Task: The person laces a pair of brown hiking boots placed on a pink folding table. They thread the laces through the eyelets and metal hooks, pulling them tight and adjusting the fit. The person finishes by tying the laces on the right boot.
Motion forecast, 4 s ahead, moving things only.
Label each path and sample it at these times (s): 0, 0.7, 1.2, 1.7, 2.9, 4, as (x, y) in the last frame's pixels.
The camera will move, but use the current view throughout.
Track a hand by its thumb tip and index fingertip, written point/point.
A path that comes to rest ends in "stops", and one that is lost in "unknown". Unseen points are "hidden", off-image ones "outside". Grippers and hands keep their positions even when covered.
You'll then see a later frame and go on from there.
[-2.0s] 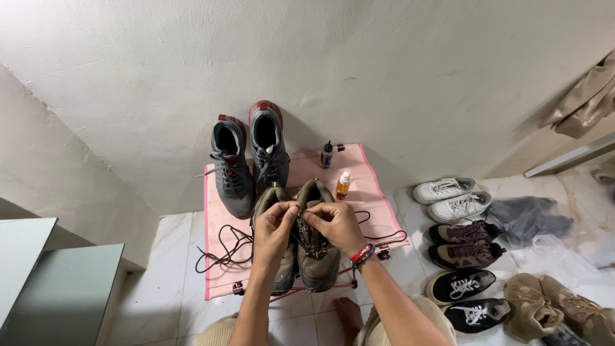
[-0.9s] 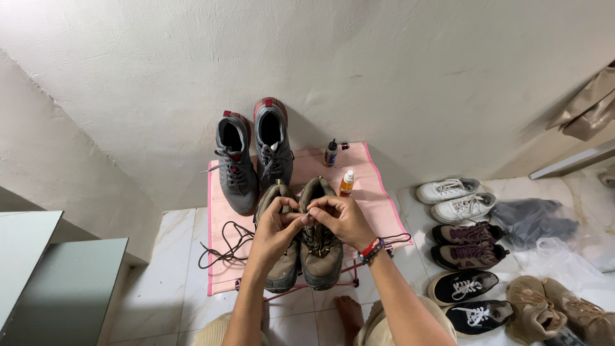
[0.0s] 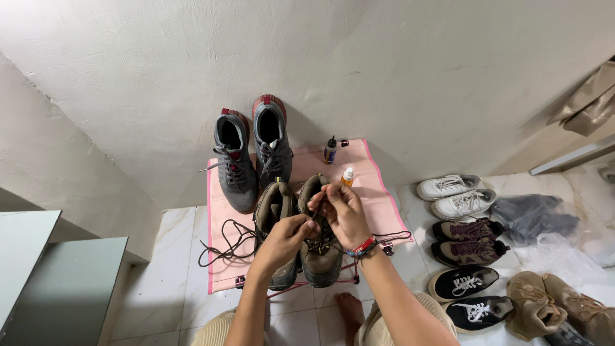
left hand: (312, 218)/(318, 232) (305, 223)/(305, 219) (313, 220)/(316, 225) (321, 237)/(320, 229) (313, 231)/(312, 223) (319, 241)/(322, 231)
right hand: (328, 185)/(323, 189) (313, 224)/(312, 230) (320, 204)/(320, 212) (354, 171)/(346, 177) (335, 214)/(325, 218) (320, 203)/(323, 206)

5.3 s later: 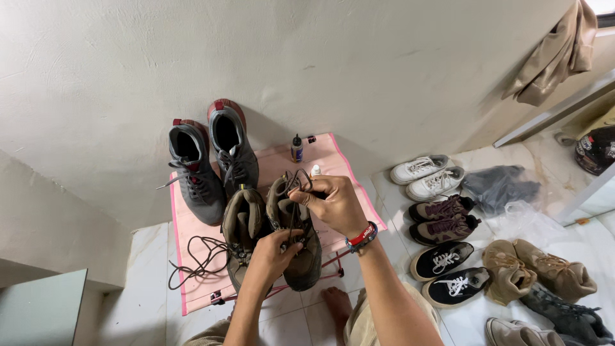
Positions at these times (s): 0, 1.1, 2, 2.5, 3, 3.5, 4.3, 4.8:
dark brown bootlace: (292, 213) (301, 202) (307, 201) (300, 205) (291, 224) stops
left hand: (301, 245)/(304, 232) (273, 209)/(287, 218) (288, 213)/(301, 212) (287, 207)/(297, 201) (284, 211)/(291, 207) (287, 207)/(294, 204) (279, 213)/(282, 211) (284, 213)/(292, 218)
right hand: (290, 195)/(292, 198) (333, 199)/(335, 186) (347, 198)/(338, 192) (331, 197)/(328, 185) (301, 227)/(285, 226) (294, 220)/(290, 223) (287, 211)/(289, 221) (288, 215)/(295, 228)

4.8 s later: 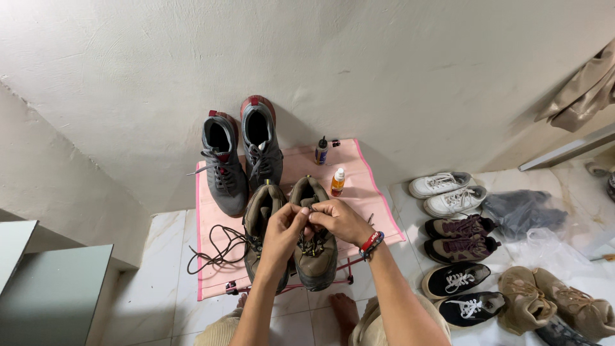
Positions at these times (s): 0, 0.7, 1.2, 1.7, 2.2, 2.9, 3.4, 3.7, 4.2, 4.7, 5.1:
dark brown bootlace: (310, 225) (315, 236) (313, 239) (334, 232) (325, 223) (330, 223) (326, 239) (327, 237) (326, 231) (325, 243) (324, 241)
left hand: (309, 210)/(315, 216) (220, 193)/(227, 194) (144, 208)/(148, 200) (217, 205)/(227, 193) (297, 240)/(301, 236) (313, 248)/(312, 245) (310, 249)/(307, 251) (313, 249)/(310, 250) (309, 243)/(315, 237) (306, 246)/(313, 241) (311, 241)/(310, 245)
right hand: (311, 213)/(317, 226) (430, 159)/(415, 164) (489, 182)/(483, 175) (403, 170)/(398, 166) (354, 216)/(347, 216) (349, 224)/(339, 219) (340, 240)/(339, 243) (343, 234)/(339, 239) (331, 232)/(336, 232) (331, 250)/(336, 251) (332, 248)/(335, 248)

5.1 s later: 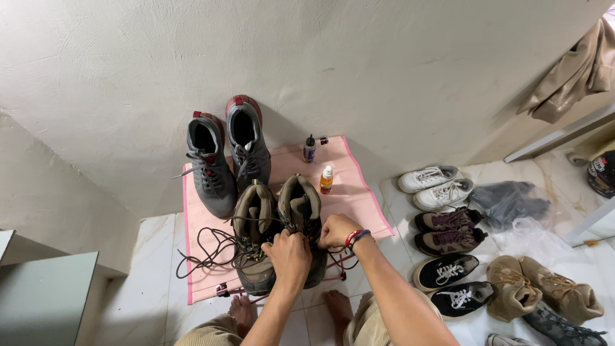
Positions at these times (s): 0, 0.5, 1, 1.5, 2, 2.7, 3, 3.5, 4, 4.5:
dark brown bootlace: (315, 240) (312, 240) (312, 240) (311, 239) (311, 237) (308, 236) (327, 223) (341, 211) (315, 227) (324, 220)
left hand: (302, 240)/(301, 245) (297, 249)/(300, 247) (298, 255)/(302, 252) (299, 255)/(305, 250) (301, 244)/(308, 242) stops
right hand: (323, 246)/(326, 247) (325, 242)/(325, 247) (322, 245)/(326, 246) (319, 241)/(330, 237) (315, 241)/(317, 244) (305, 233)/(315, 234) (341, 206)/(341, 205) (416, 159)/(420, 158) (312, 229)/(327, 231) (336, 204)/(336, 208)

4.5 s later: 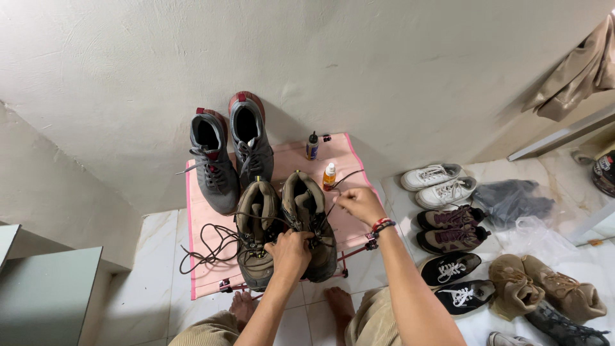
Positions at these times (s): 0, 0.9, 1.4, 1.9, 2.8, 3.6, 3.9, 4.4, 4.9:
dark brown bootlace: (326, 217) (333, 217) (321, 221) (312, 229) (311, 228) (307, 212) (309, 211) (307, 223) (308, 230)
left hand: (303, 243)/(313, 236) (304, 242)/(307, 233) (302, 241)/(303, 238) (298, 250)/(297, 255) (300, 239)/(299, 241) (292, 229)/(298, 233) (270, 220)/(278, 212) (292, 225)/(296, 220) (292, 214)/(293, 193)
right hand: (338, 202)/(338, 205) (380, 161)/(377, 163) (336, 221)/(337, 217) (311, 224)/(328, 223) (315, 219)/(316, 224) (327, 173)/(321, 181) (357, 165)/(348, 175) (317, 219)/(315, 217) (320, 226)/(310, 222)

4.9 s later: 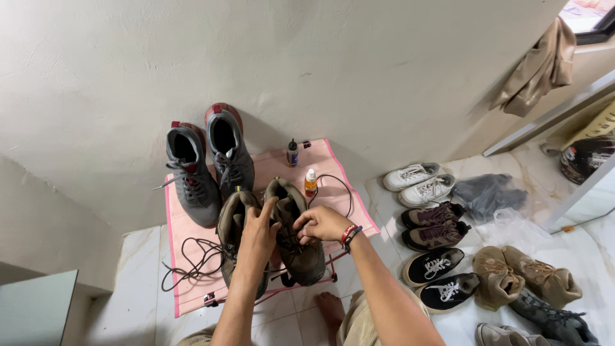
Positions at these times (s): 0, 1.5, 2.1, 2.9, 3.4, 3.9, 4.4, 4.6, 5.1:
left hand: (276, 221)/(275, 200) (281, 226)/(271, 232) (280, 222)/(273, 236) stops
right hand: (304, 232)/(294, 228) (296, 241)/(296, 245) (298, 238)/(297, 241) (296, 246)/(299, 250) (295, 242)/(298, 250) (295, 241)/(296, 249) (294, 244)/(296, 246) (296, 244)/(298, 247) (299, 246)/(300, 248)

